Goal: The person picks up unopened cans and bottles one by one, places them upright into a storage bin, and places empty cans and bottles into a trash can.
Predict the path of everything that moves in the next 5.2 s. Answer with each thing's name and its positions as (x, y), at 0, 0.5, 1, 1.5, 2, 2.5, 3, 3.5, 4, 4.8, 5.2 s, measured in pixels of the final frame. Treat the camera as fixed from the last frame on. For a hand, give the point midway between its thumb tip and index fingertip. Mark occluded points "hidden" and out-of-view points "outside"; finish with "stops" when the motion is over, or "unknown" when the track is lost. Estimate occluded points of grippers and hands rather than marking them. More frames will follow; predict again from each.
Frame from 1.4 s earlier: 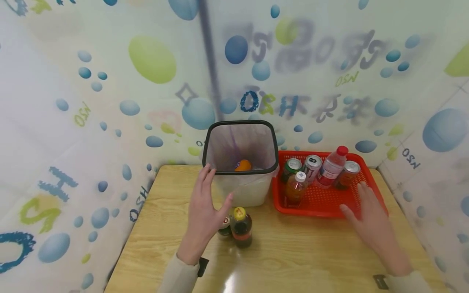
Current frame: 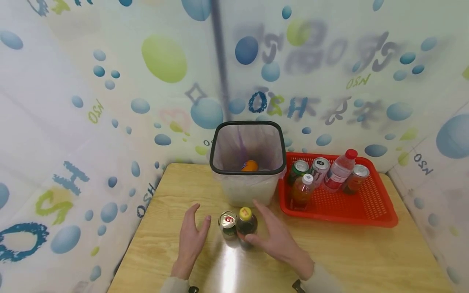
cola bottle with yellow cap: (246, 227) (246, 226) (249, 227) (257, 226) (279, 221) (313, 214) (351, 198) (354, 186) (339, 183) (328, 184) (325, 183)
right hand: (246, 217) (236, 221) (239, 223) (248, 222) (269, 216) (304, 207) (342, 188) (350, 176) (337, 173) (325, 171) (323, 173)

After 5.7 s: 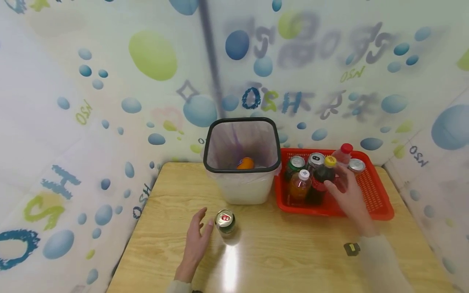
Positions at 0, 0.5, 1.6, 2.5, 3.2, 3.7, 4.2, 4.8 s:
green can with gold top: (226, 223) (226, 223) (226, 224) (234, 225) (304, 221) (354, 201) (354, 186) (343, 186)
left hand: (205, 215) (201, 213) (186, 217) (191, 218) (237, 214) (285, 213) (287, 218) (287, 218)
right hand: (327, 172) (324, 191) (218, 218) (225, 224) (294, 217) (350, 194) (349, 180) (334, 182)

